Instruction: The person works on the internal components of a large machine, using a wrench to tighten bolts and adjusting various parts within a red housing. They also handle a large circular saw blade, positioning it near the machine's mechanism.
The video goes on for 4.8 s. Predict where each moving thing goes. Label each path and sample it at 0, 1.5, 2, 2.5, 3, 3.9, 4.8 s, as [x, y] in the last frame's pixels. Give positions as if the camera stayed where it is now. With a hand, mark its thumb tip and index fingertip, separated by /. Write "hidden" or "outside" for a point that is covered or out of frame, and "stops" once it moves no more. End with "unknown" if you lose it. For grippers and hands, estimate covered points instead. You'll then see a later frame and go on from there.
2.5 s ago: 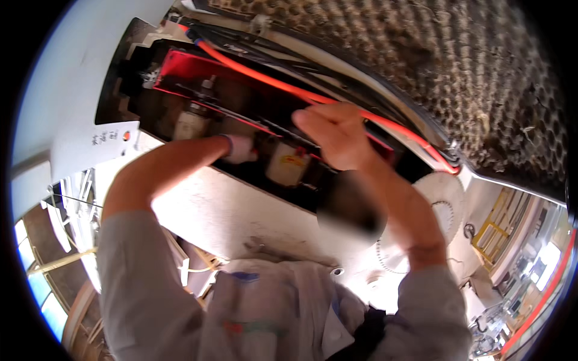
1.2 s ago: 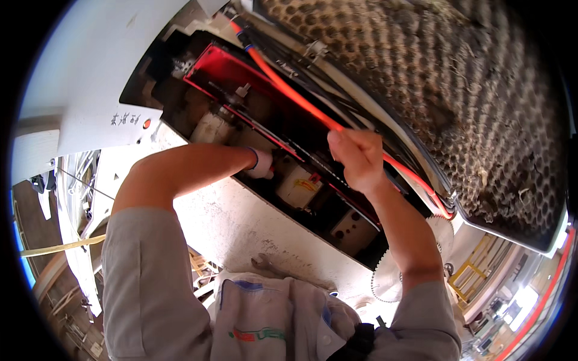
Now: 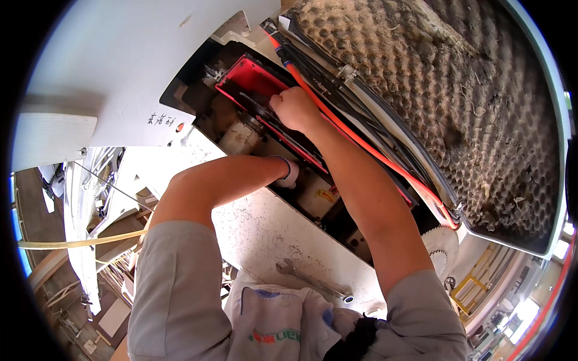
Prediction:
left hand: [293, 187]/[283, 180] [292, 189]/[284, 181] [287, 191]/[278, 183] [281, 192]/[273, 181] [282, 195]/[273, 186] [289, 192]/[282, 184] [296, 192]/[290, 176]
right hand: [274, 97]/[282, 107] [385, 194]/[380, 190] [333, 165]/[336, 159] [314, 160]/[322, 169] [315, 168]/[321, 169] [328, 165]/[333, 162] [328, 166]/[333, 165]

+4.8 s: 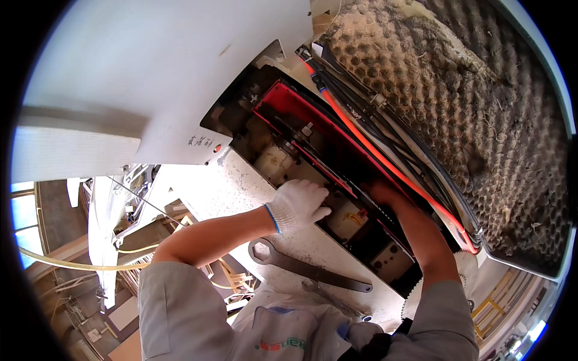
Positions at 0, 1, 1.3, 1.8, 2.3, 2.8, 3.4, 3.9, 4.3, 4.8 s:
right hand: [360, 185]/[364, 184] [367, 184]/[366, 179] [369, 185]/[368, 179] [368, 189]/[367, 182] [364, 201]/[364, 190] [353, 186]/[357, 185] [359, 183]/[361, 187] [361, 185]/[362, 179] [363, 180]/[362, 178] [360, 184]/[361, 182]

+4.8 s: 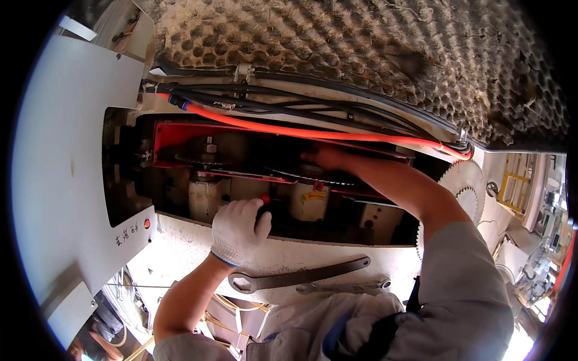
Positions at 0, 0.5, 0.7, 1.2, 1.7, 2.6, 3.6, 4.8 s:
large steel hex nut: [310, 155] [317, 157] [319, 159] [324, 157] [316, 160] [320, 154] hidden [317, 242]
left hand: [265, 214]/[259, 203] [268, 221]/[263, 204] [269, 224]/[264, 206] [269, 224]/[265, 205] [267, 223]/[264, 205] [267, 220]/[263, 204] [273, 207]/[264, 203] [235, 215]/[231, 215]
right hand: [304, 155]/[307, 149] [308, 156]/[309, 146] [311, 155]/[312, 148] [315, 157]/[315, 148] [306, 155]/[307, 146] [309, 153]/[313, 145] [312, 150]/[312, 142] [308, 253]/[304, 233]

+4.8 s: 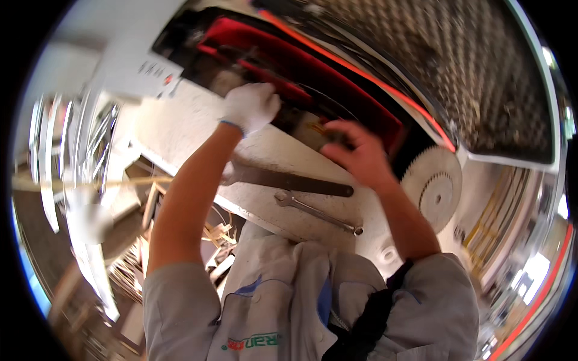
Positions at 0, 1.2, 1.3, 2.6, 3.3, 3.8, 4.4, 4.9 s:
large steel hex nut: [338, 138] [303, 169] stops
round metal flange disc: [343, 99] [343, 99] [343, 99] [324, 113] [335, 91] [186, 142] [189, 138] [193, 134]
left hand: [273, 93]/[267, 95] [267, 102]/[268, 95] [269, 94]/[270, 87] [318, 98]/[319, 92] [320, 72]/[319, 67] [169, 145]/[177, 139] [260, 90]/[263, 78] [306, 97]/[304, 86]
right hand: [328, 144]/[329, 126] [319, 172]/[322, 155] [340, 156]/[345, 140] [324, 96]/[325, 95] [335, 102]/[339, 86] [305, 178]/[313, 148] [360, 149]/[365, 143] [368, 144]/[365, 138]

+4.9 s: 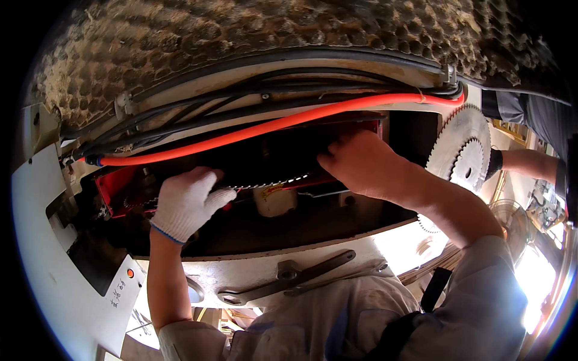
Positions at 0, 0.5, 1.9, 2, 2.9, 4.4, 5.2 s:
silver combination wrench: [338, 281] [338, 281] [338, 281] [338, 281] [338, 281] [338, 281] [326, 289]
large circular saw blade with wide bore: [268, 177] [266, 170] [306, 357] outside [286, 358] hidden hidden
left hand: [230, 191]/[218, 176] [229, 176]/[209, 180] outside outside outside [263, 310]/[263, 304] [222, 334]/[231, 332]
right hand: [340, 169]/[333, 161] [326, 163]/[325, 156] [423, 314]/[428, 319] outside outside/[300, 360] [305, 276]/[303, 268] [334, 279]/[326, 269]

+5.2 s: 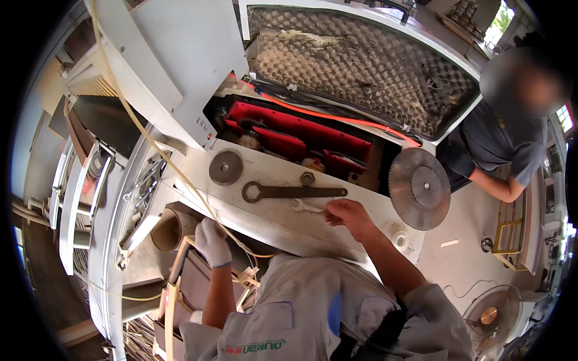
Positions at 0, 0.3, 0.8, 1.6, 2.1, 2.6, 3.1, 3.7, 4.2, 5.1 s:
large dark flat ring wrench: [294, 191] [294, 191] [294, 191] [291, 196] [304, 182] [294, 119] [253, 112] [247, 96] stops
large steel hex nut: [307, 179] [307, 179] [307, 179] [263, 171] [255, 182] stops
left hand: [207, 221]/[215, 227] [240, 133]/[242, 135] [278, 132]/[277, 130] [268, 174]/[266, 165] [257, 174]/[255, 169] [244, 148]/[242, 143] [281, 119]/[277, 110] [257, 99]/[256, 100] [252, 96]/[252, 95] [260, 100]/[258, 99]
right hand: [331, 204]/[325, 208] [352, 211]/[348, 211] [353, 199]/[356, 194] [333, 202]/[328, 194] [352, 201]/[353, 197] [320, 136]/[319, 133] [281, 117]/[282, 116] [317, 133]/[321, 126] [329, 168]/[335, 163] [324, 172]/[328, 166]

